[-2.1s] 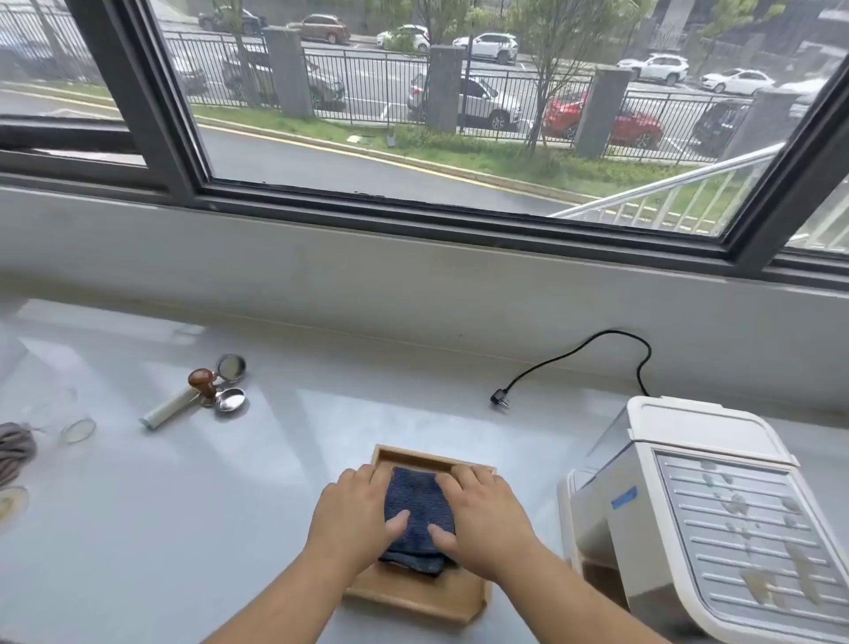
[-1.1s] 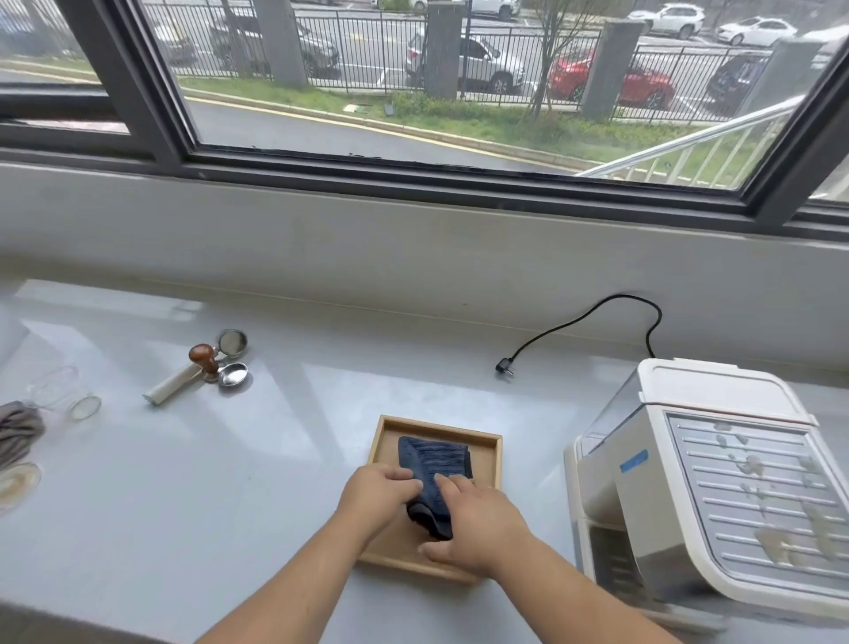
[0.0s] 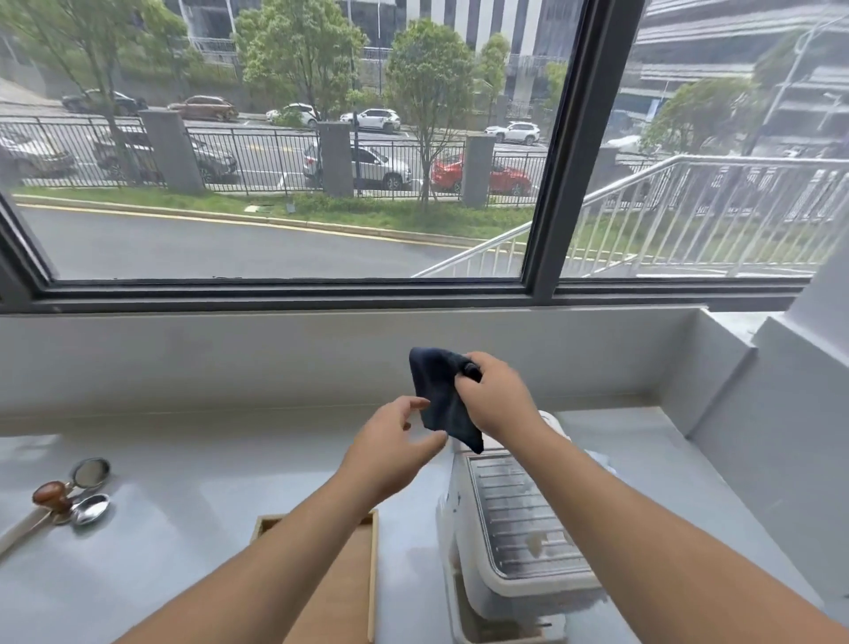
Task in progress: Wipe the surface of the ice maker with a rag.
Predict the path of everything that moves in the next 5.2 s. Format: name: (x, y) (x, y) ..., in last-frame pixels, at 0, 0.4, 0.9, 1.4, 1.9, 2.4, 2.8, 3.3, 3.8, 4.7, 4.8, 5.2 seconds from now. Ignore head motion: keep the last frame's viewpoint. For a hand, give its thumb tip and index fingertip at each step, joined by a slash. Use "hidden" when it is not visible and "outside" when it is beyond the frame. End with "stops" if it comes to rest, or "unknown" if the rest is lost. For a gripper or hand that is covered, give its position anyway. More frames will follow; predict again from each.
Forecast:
dark blue rag: (443, 393) (493, 370) (493, 417) (498, 423) (509, 450) (533, 497) (545, 536) (559, 473) (548, 422) (519, 508) (527, 522) (558, 533)
left hand: (442, 434)/(429, 403) (485, 480)/(467, 423) (494, 480)/(473, 418) (492, 480)/(476, 427) (483, 477)/(476, 425) (488, 469)/(492, 432) (509, 455)/(503, 425) (502, 452)/(502, 425) (481, 438)/(485, 408) (504, 429)/(504, 420) (510, 435)/(504, 421) (513, 452)/(502, 421)
right hand: (465, 381)/(453, 377) (517, 388)/(494, 368) (501, 451)/(475, 420) (505, 463)/(478, 429) (512, 501)/(485, 463) (530, 566)/(506, 511) outside/(547, 620) (560, 525)/(546, 473) (532, 447)/(522, 435) (525, 586)/(476, 538) (547, 630)/(500, 595) outside/(551, 597)

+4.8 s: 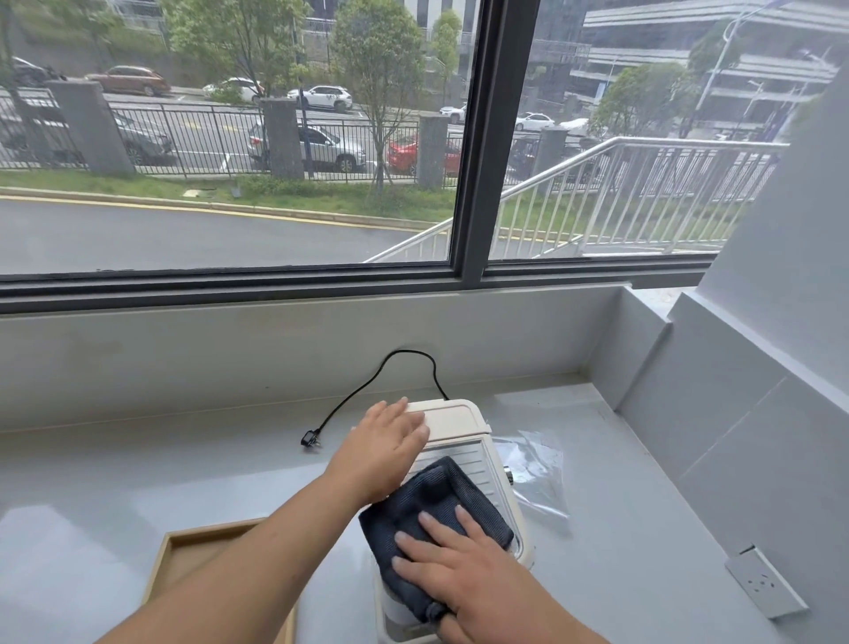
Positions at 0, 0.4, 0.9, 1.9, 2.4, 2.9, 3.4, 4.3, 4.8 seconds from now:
dark blue rag: (431, 520) (464, 528) (475, 451) (497, 422) (508, 442) (528, 489) (544, 555) (388, 621) (356, 544)
left hand: (420, 428)/(421, 413) (426, 446)/(418, 413) (426, 444)/(419, 412) (473, 481)/(455, 427) (474, 483)/(456, 428) (474, 484)/(456, 428) (476, 486)/(454, 431) (405, 540)/(397, 525) (343, 501)/(356, 512)
right hand: (445, 633)/(403, 600) outside/(455, 595) (486, 502)/(456, 459) (501, 425)/(486, 412) (521, 457)/(502, 446) (543, 517)/(526, 507) (532, 583)/(537, 555) outside/(385, 605) (301, 591)/(351, 511)

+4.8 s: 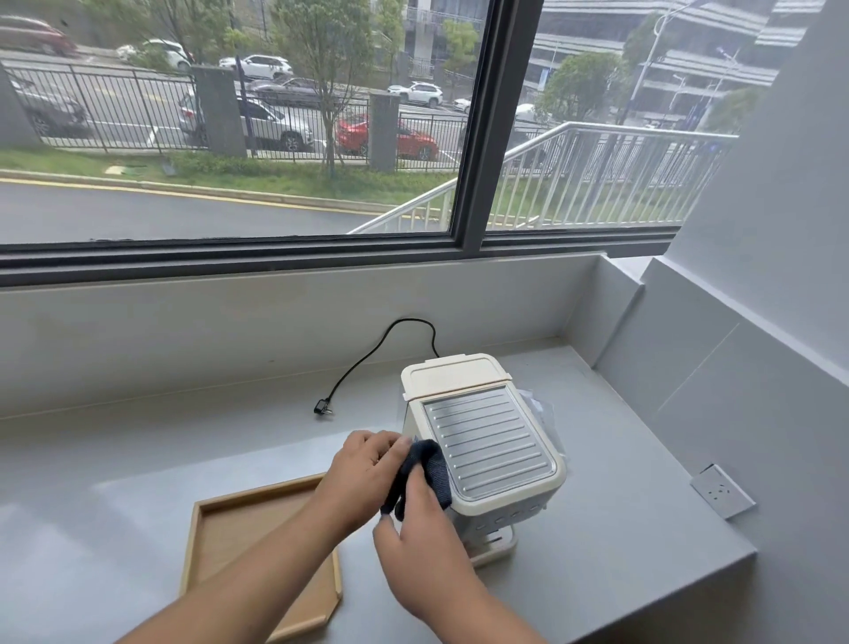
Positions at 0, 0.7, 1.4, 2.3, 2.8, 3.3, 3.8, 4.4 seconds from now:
dark blue rag: (422, 473) (399, 439) (391, 388) (400, 517) (445, 537) (495, 559) (511, 548) (551, 498)
left hand: (408, 437)/(414, 448) (400, 433)/(388, 428) (396, 385)/(396, 383) (403, 530)/(403, 521) unknown
right hand: (382, 514)/(411, 447) (448, 466)/(441, 418) (446, 472)/(437, 426) (447, 468)/(439, 420) (465, 472)/(453, 438) (536, 576)/(516, 570) (513, 546)/(509, 565) (555, 527)/(558, 530)

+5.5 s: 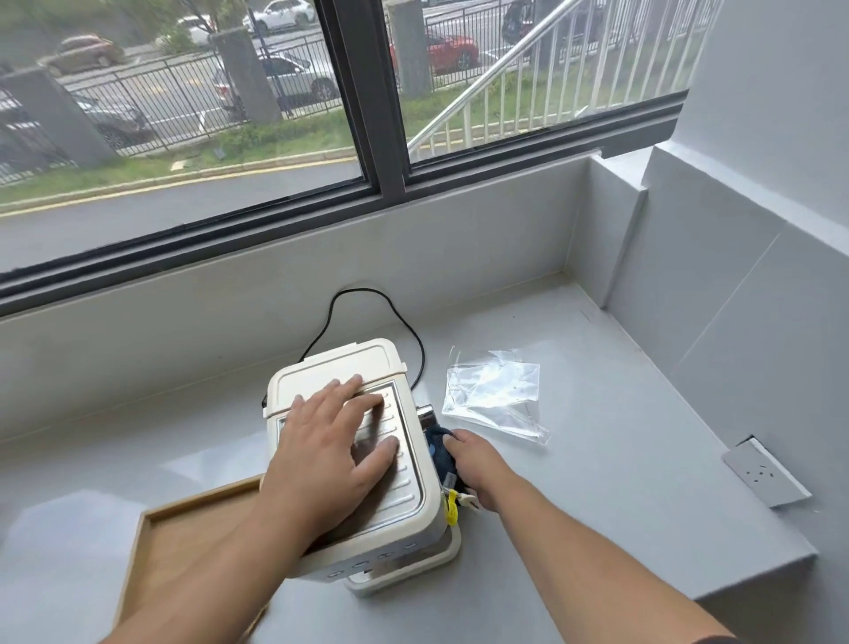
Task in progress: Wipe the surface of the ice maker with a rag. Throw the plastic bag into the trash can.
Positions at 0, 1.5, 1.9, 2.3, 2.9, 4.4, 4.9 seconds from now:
dark blue rag: (439, 453) (419, 374) (405, 363) (376, 359) (352, 395) (337, 434) (337, 434)
left hand: (391, 439)/(380, 396) (388, 435)/(376, 392) (388, 438)/(374, 393) (376, 433)/(365, 390) (292, 448)/(316, 420) (310, 414)/(311, 359) (385, 408)/(383, 334)
right hand: (446, 440)/(435, 447) (424, 352)/(407, 360) (416, 344)/(398, 350) (377, 371)/(368, 372) (311, 442)/(303, 438) (316, 410)/(339, 367) (388, 402)/(424, 343)

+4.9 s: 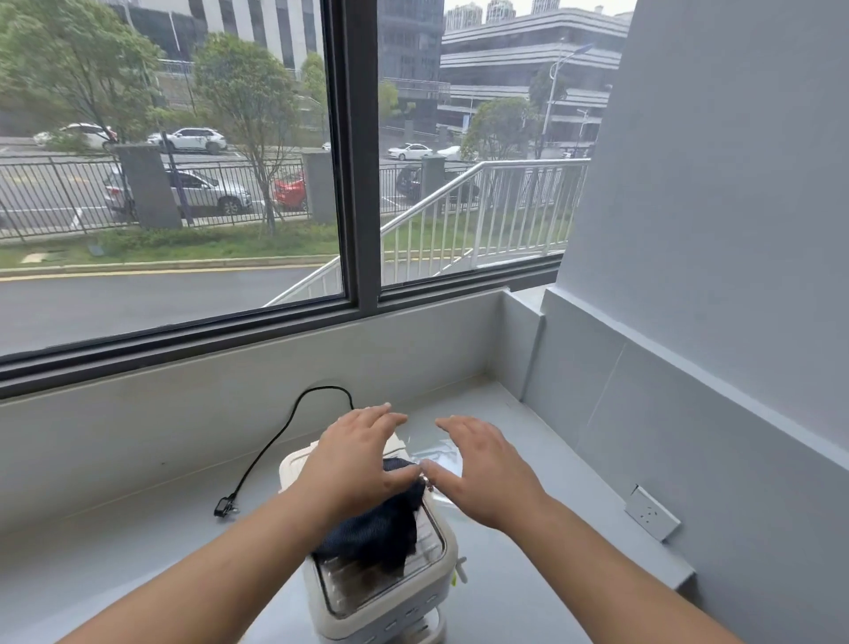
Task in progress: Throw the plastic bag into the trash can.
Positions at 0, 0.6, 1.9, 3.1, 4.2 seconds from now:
clear plastic bag: (435, 459) (435, 459) (465, 463) (515, 452) (576, 533)
left hand: (423, 465)/(405, 411) (480, 459)/(463, 413) (458, 496)/(449, 461) (488, 433)/(488, 440) (567, 489)/(563, 487)
right hand: (427, 458)/(439, 416) (497, 450)/(506, 411) (480, 498)/(477, 465) (535, 436)/(532, 442) (612, 513)/(604, 507)

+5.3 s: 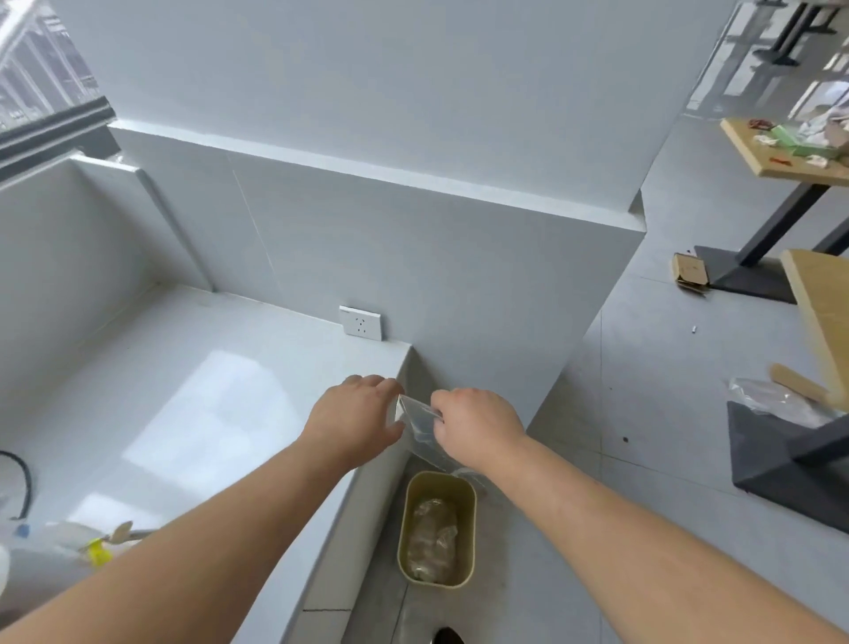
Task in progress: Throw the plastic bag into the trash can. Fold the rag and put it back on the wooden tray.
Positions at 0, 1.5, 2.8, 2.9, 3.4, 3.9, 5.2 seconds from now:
clear plastic bag: (424, 432) (427, 508) (427, 534) (427, 534) (427, 534) (427, 534) hidden
left hand: (404, 415)/(401, 386) (378, 461)/(368, 421) (388, 454)/(368, 408) (386, 449)/(363, 402) (331, 404)/(299, 346) (173, 400)/(118, 322) outside
right hand: (436, 416)/(440, 418) (439, 492)/(438, 491) (416, 464)/(434, 426) (411, 456)/(430, 413) (361, 394)/(383, 335) (203, 363)/(231, 278) outside

